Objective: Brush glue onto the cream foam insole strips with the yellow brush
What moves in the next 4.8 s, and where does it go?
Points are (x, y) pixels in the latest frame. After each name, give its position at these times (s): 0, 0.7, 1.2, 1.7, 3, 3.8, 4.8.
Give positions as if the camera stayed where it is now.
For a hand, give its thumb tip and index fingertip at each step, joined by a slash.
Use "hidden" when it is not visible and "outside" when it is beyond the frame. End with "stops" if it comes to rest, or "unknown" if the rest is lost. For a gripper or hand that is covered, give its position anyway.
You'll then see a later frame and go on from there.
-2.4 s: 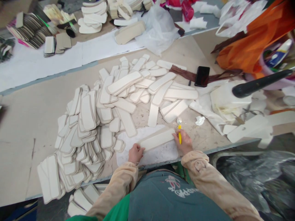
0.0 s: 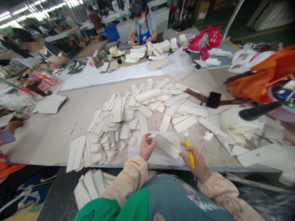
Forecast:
yellow glue brush: (189, 153) (196, 129) (199, 122) (193, 140) (198, 137) (210, 126) (205, 110)
cream foam insole strip: (166, 146) (172, 137) (175, 131) (162, 125) (162, 124) (174, 124) (176, 116)
left hand: (156, 141)/(151, 135) (171, 123)/(168, 122) (173, 119)/(176, 118) (147, 105)/(149, 103) (145, 112)/(144, 110) (153, 119)/(151, 120) (161, 113)/(158, 114)
right hand: (182, 155)/(186, 151) (180, 127)/(191, 125) (184, 121)/(194, 119) (179, 140)/(188, 135) (185, 137)/(195, 134) (197, 125)/(207, 123) (196, 111)/(201, 110)

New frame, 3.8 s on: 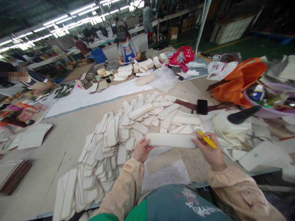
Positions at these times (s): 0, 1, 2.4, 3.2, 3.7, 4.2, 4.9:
yellow glue brush: (207, 139) (197, 121) (198, 163) (190, 181) (162, 170) (168, 164) (165, 169)
cream foam insole strip: (171, 141) (172, 130) (174, 119) stops
left hand: (150, 140)/(148, 140) (157, 130)/(154, 131) (152, 156)/(152, 155) (149, 166)/(149, 164) (149, 176)/(152, 172) stops
right hand: (194, 141)/(203, 136) (189, 123)/(194, 121) (194, 164)/(193, 163) (185, 181)/(183, 182) (159, 170)/(159, 173) (164, 164)/(165, 166) (162, 168)/(162, 171)

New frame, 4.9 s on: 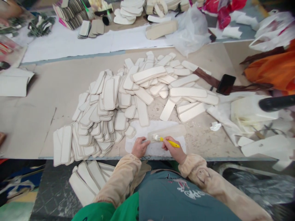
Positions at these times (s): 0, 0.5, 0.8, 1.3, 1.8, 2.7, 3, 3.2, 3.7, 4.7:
yellow glue brush: (168, 142) (187, 138) (193, 137) (173, 142) (158, 146) (164, 145) (187, 139) (173, 142) (167, 140) (193, 136)
right hand: (165, 141)/(164, 143) (182, 136)/(181, 138) (188, 136)/(187, 136) (170, 142)/(170, 142) (154, 146)/(154, 147) (161, 146)/(160, 148) (181, 137)/(181, 140) (170, 141)/(170, 144) (163, 140)/(164, 143) (188, 135)/(186, 137)

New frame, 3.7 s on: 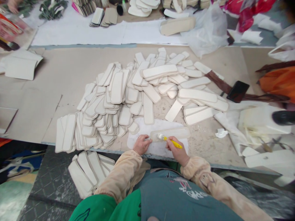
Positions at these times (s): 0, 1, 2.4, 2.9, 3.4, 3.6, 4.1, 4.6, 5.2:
yellow glue brush: (172, 142) (198, 141) (208, 155) (224, 156) (208, 150) (201, 144) (191, 132) (189, 130) (177, 137)
cream foam insole strip: (174, 110) (174, 110) (177, 106) (170, 110) (177, 155) (174, 151) (170, 135) stops
left hand: (149, 143)/(152, 142) (150, 142)/(151, 141) (176, 113)/(171, 109) (166, 111)/(167, 107) (165, 155)/(163, 147) (158, 152)/(155, 149) (153, 135)/(151, 133) stops
right hand: (168, 141)/(167, 144) (194, 139)/(191, 140) (203, 154)/(202, 150) (216, 154)/(214, 149) (198, 150)/(203, 149) (193, 146)/(197, 144) (187, 133)/(186, 131) (186, 132)/(184, 129) (177, 140)/(174, 139)

